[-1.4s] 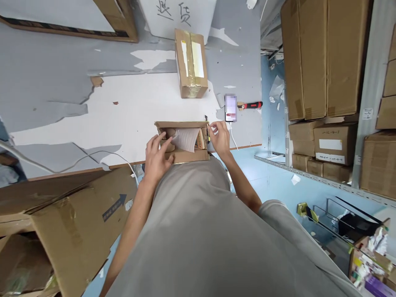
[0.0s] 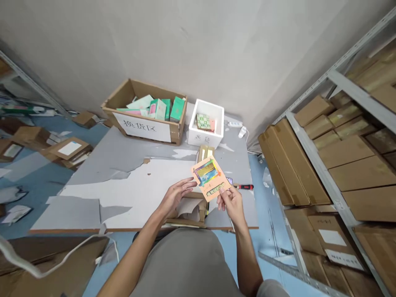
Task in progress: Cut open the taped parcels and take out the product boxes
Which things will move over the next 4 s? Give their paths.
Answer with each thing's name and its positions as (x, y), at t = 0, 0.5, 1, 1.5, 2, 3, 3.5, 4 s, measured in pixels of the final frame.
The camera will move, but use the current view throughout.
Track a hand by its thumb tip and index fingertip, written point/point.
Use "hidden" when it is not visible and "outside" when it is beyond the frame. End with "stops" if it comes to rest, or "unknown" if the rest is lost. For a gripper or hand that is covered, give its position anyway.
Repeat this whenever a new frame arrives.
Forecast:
flat orange product box: (211, 177) (195, 158) (196, 144) (206, 152) (195, 151) (194, 163) (195, 158) (196, 172)
left hand: (188, 184)/(194, 179) (186, 166)/(184, 160) (186, 161)/(186, 158) (191, 168)/(189, 155) (189, 166)/(190, 164) (183, 163)/(183, 166) (186, 158)/(184, 156) unknown
right hand: (220, 187)/(219, 193) (212, 156)/(212, 155) (196, 153)/(192, 152) (212, 162)/(205, 159) (204, 164)/(203, 156) (209, 165)/(203, 163) (210, 162)/(207, 153) (215, 168)/(199, 173)

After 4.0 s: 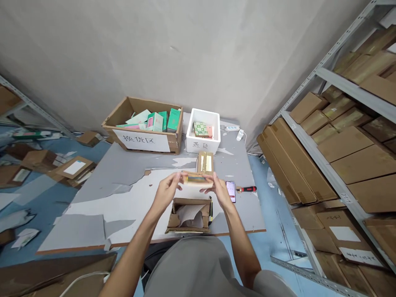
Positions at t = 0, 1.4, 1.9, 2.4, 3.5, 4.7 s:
open cardboard box with packing paper: (189, 215) (188, 215) (178, 235) outside outside hidden
flat orange product box: (197, 178) (208, 134) stops
taped cardboard parcel with white labels: (205, 163) (205, 163) (205, 163) (205, 163) (205, 163) (197, 170)
right hand: (212, 172)/(198, 179) (208, 204)/(201, 212) (200, 240)/(193, 238) outside outside (194, 185)/(203, 171)

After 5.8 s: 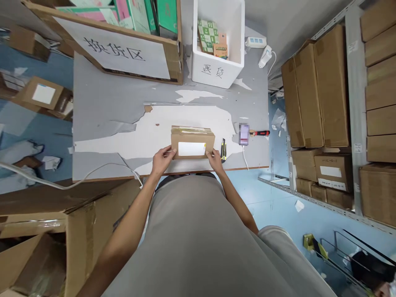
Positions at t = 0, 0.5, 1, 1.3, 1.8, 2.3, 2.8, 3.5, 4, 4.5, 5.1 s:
taped cardboard parcel with white labels: (192, 142) (189, 145) (189, 147) (189, 150) (201, 151) (197, 150) (171, 153) (191, 156) (192, 150) stops
yellow and black utility knife: (223, 149) (223, 149) (223, 149) (223, 149) (223, 149) (223, 149) (223, 149) (223, 149) (224, 150) (222, 140) (187, 150)
left hand: (176, 150)/(173, 146) (169, 155)/(170, 151) (168, 148)/(167, 147) (172, 151)/(170, 151) (195, 158)/(195, 152) (189, 156)/(186, 153) (151, 158)/(150, 159) (174, 167)/(172, 165) (174, 156)/(173, 151) (176, 156)/(176, 150) (178, 154)/(178, 150)
right hand: (205, 151)/(205, 150) (204, 156)/(203, 155) (207, 148)/(207, 148) (206, 148)/(206, 150) (221, 147)/(219, 150) (216, 148)/(215, 151) (170, 155)/(174, 158) (208, 159)/(211, 163) (224, 146)/(227, 145) (220, 138)/(221, 137) (187, 152)/(184, 150)

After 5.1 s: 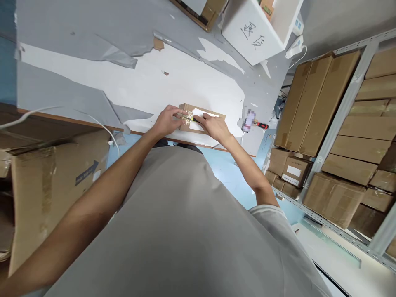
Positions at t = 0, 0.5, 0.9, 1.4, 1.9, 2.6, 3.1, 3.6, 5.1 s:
taped cardboard parcel with white labels: (202, 120) (202, 119) (204, 120) (199, 120) (194, 117) (198, 126) stops
yellow and black utility knife: (199, 120) (200, 121) (233, 129) (234, 132) (234, 128) (214, 135) (190, 137) (186, 143) (237, 138)
left hand: (187, 121)/(186, 115) (188, 119)/(185, 115) (188, 118)/(185, 114) (186, 117)/(180, 113) (174, 114)/(169, 109) (185, 114)/(183, 111) (188, 116)/(184, 115) (182, 115)/(184, 115) (211, 128)/(211, 125)
right hand: (201, 122)/(195, 118) (199, 123)/(195, 120) (231, 129)/(225, 127) (222, 130)/(216, 125) (218, 124)/(213, 120) (204, 135)/(202, 123) (187, 136)/(188, 127) (188, 146)/(186, 146) (218, 141)/(215, 136)

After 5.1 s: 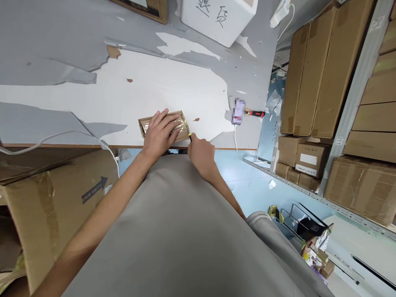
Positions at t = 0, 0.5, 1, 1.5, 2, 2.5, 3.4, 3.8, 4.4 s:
left hand: (180, 129)/(183, 125) (181, 128)/(180, 127) (183, 129)/(184, 129) (184, 128)/(182, 129) (183, 130)/(184, 128) (182, 131)/(184, 129) (179, 133)/(183, 130) (179, 135)/(184, 133) (180, 135)/(185, 132)
right hand: (193, 142)/(191, 135) (188, 135)/(187, 125) (192, 138)/(191, 133) (190, 136)/(189, 133) (192, 141)/(193, 134) (193, 145)/(194, 136) (190, 140)/(189, 133) (196, 148)/(195, 144) (192, 140)/(190, 134)

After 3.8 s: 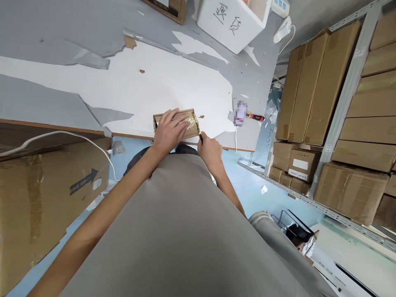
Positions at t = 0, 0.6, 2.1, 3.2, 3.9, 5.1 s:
taped cardboard parcel with white labels: (176, 125) (176, 126) (157, 130) (191, 124) (191, 123) (179, 123)
yellow and black utility knife: (200, 136) (198, 129) (189, 126) (185, 123) (193, 124) (209, 127)
left hand: (188, 127)/(192, 127) (189, 127)/(193, 126) (154, 138)/(150, 130) (175, 127)/(173, 117) (175, 125)/(172, 116) (157, 118)/(152, 110)
right hand: (203, 142)/(202, 138) (200, 133)/(198, 128) (186, 119)/(187, 124) (186, 124)/(182, 121) (183, 124)/(180, 123) (208, 125)/(203, 128)

